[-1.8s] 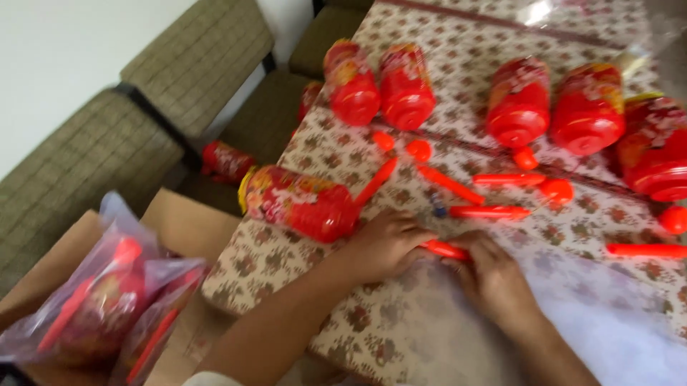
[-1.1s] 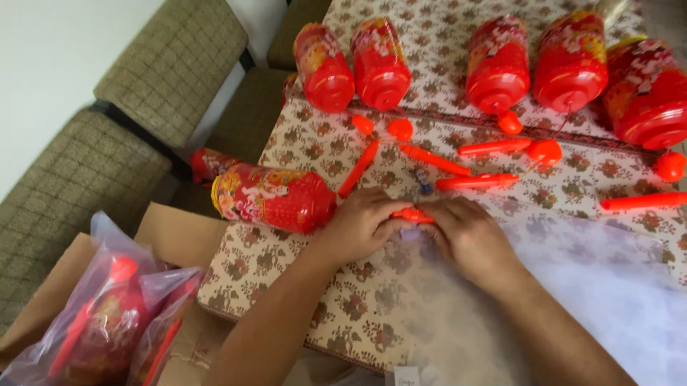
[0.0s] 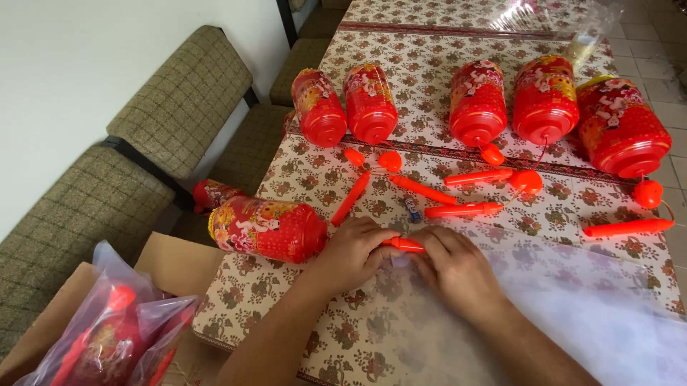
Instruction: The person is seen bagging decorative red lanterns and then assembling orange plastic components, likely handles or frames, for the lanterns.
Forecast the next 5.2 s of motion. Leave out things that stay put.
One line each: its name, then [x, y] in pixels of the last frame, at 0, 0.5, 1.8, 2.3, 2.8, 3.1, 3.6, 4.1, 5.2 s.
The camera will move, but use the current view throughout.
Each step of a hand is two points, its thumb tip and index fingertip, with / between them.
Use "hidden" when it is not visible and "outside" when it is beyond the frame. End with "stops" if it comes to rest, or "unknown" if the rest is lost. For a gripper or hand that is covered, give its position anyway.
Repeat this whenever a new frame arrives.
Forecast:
orange plastic handle tube: [411, 246] [406, 244] [408, 245] [424, 240] [395, 223] [394, 223] [391, 222] [400, 233] [403, 242]
small orange handle cap: [393, 242] [392, 241] [395, 241] [395, 243] [409, 275] stops
small blue and silver battery: [412, 209] [412, 209] [412, 209] [412, 209] [412, 209] [408, 204] [420, 218] [435, 235] [434, 238]
left hand: [396, 248]/[401, 237] [399, 250]/[398, 238] [400, 249]/[399, 239] [401, 252]/[404, 230] [393, 234]/[391, 215] [392, 235]/[390, 216] [390, 234]/[388, 219] [396, 243]/[401, 232] [394, 246]/[404, 232]
right hand: [412, 256]/[411, 239] [399, 251]/[404, 237] [405, 248]/[407, 237] [422, 245]/[423, 230] [416, 238]/[416, 211] [400, 240]/[406, 228] [421, 235]/[411, 220] [438, 241]/[435, 220] [437, 245]/[438, 215]

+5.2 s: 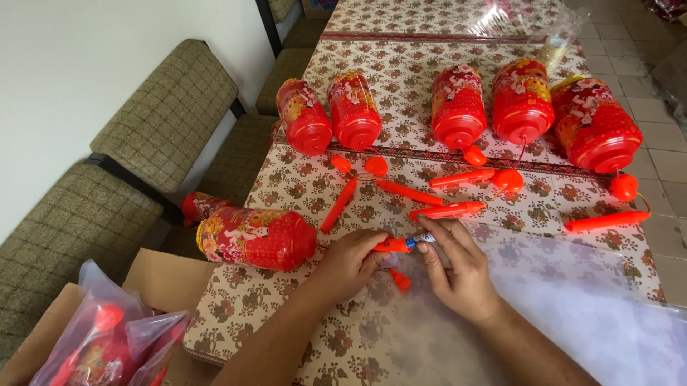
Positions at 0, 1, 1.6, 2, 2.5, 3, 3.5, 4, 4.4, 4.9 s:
orange plastic handle tube: [391, 246] [392, 246] [426, 231] [424, 228] [414, 237] [402, 251] stops
small orange handle cap: [400, 281] [400, 281] [400, 281] [404, 288] [386, 248] [381, 247] stops
small blue and silver battery: [420, 240] [400, 247] hidden hidden hidden hidden hidden hidden hidden hidden
left hand: [382, 251]/[392, 236] [388, 258]/[390, 246] [392, 267]/[395, 232] [405, 300]/[404, 288] [391, 258]/[393, 243] [385, 253]/[390, 238] stops
right hand: [422, 248]/[422, 218] [411, 253]/[405, 223] [435, 237]/[441, 228] [427, 238]/[423, 212] [407, 245]/[401, 224] [393, 256]/[387, 241] [398, 260]/[389, 245] [395, 273]/[393, 242] [394, 273]/[394, 239] [401, 262]/[406, 245]

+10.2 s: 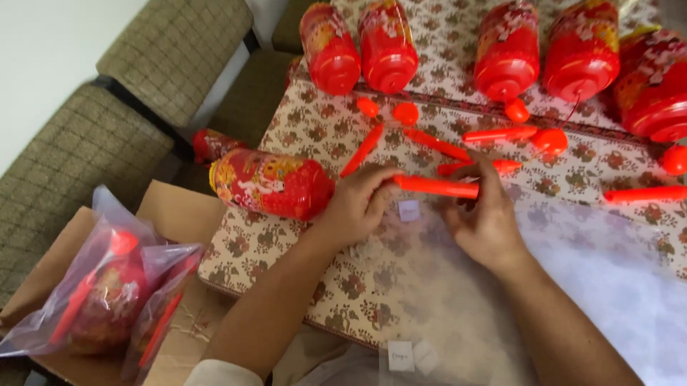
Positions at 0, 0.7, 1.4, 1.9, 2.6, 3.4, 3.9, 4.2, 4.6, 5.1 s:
orange plastic handle tube: [440, 188] [430, 167] [409, 189] [412, 188] [417, 192] [419, 183] [406, 196] [409, 193] [415, 188] [419, 177]
small orange handle cap: [400, 180] [388, 168] [399, 189] [397, 186] [401, 187] [394, 177] [394, 181] [394, 183] [394, 187] [388, 171]
crumpled white tissue: [375, 249] [371, 246] [425, 187] [432, 180] [437, 196] [447, 192] [420, 198] [429, 191] [442, 190] [454, 183]
left hand: [395, 189]/[402, 175] [384, 174]/[390, 159] [411, 196]/[414, 180] [404, 192]/[410, 174] [408, 195]/[417, 175] [399, 183]/[408, 166] [412, 199]/[418, 185] [409, 198]/[410, 186] [401, 190]/[403, 177] [396, 180]/[392, 162]
right hand: [441, 198]/[466, 152] [383, 258]/[373, 251] [431, 202]/[424, 194] [425, 197]/[423, 184] [421, 201]/[422, 184] [434, 195]/[432, 177] [421, 202]/[416, 176] [422, 198]/[422, 178] [432, 192]/[433, 183] [446, 186]/[443, 170]

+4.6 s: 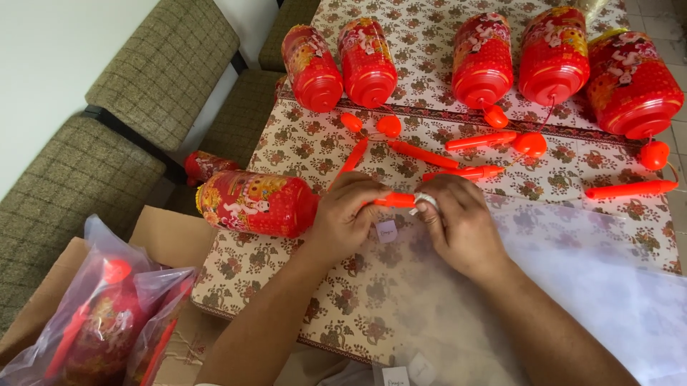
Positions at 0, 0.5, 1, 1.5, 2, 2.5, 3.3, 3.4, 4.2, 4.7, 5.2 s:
orange plastic handle tube: [400, 200] [402, 190] [401, 199] [404, 197] [408, 195] [419, 189] [395, 198] [387, 203] [398, 205] [394, 202] [404, 193]
small orange handle cap: [379, 200] [372, 185] [375, 193] [373, 194] [372, 194] [377, 191] [378, 196] [375, 204] [387, 203] [383, 200] [378, 190]
crumpled white tissue: [425, 202] [435, 195] [429, 206] [436, 202] [447, 197] [471, 187] [410, 203] [401, 207] [413, 208] [407, 200] [426, 197]
left hand: [387, 204]/[387, 190] [380, 194]/[375, 177] [386, 201]/[381, 185] [385, 201]/[379, 186] [388, 201]/[383, 184] [385, 199]/[380, 188] [390, 202]/[385, 196] [400, 208]/[392, 199] [393, 209]/[393, 198] [392, 203]/[389, 192] [378, 195]/[381, 187]
right hand: [417, 204]/[417, 194] [429, 197]/[425, 181] [419, 208]/[415, 191] [427, 204]/[424, 185] [439, 199]/[436, 179] [466, 189]/[470, 169] [407, 209]/[407, 191] [397, 217]/[397, 198] [402, 212]/[405, 194] [405, 212]/[404, 202] [415, 199]/[418, 184]

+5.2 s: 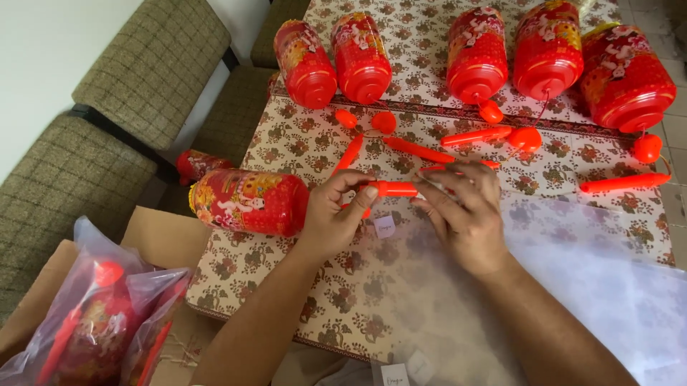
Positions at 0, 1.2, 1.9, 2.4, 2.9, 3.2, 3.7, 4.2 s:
orange plastic handle tube: [400, 190] [391, 203] [423, 194] [426, 187] [426, 177] [427, 184] [423, 181] [384, 205]
small orange handle cap: [375, 188] [377, 203] [389, 214] [394, 212] [397, 206] [395, 211] [384, 201] [376, 206]
crumpled white tissue: [423, 194] [405, 205] [469, 164] [453, 172] [421, 197] [441, 174] [481, 154] [402, 209]
left hand: [375, 193]/[377, 184] [395, 208]/[393, 191] [398, 223]/[395, 209] [400, 222]/[395, 207] [398, 216]/[390, 205] [399, 220]/[392, 209] [391, 208]/[385, 201] [390, 207]/[390, 200]
right hand: [412, 196]/[414, 181] [400, 214]/[402, 199] [474, 170]/[487, 163] [461, 169]/[464, 173] [417, 198]/[430, 192] [439, 180]/[450, 177] [469, 165]/[486, 169] [395, 212]/[393, 193]

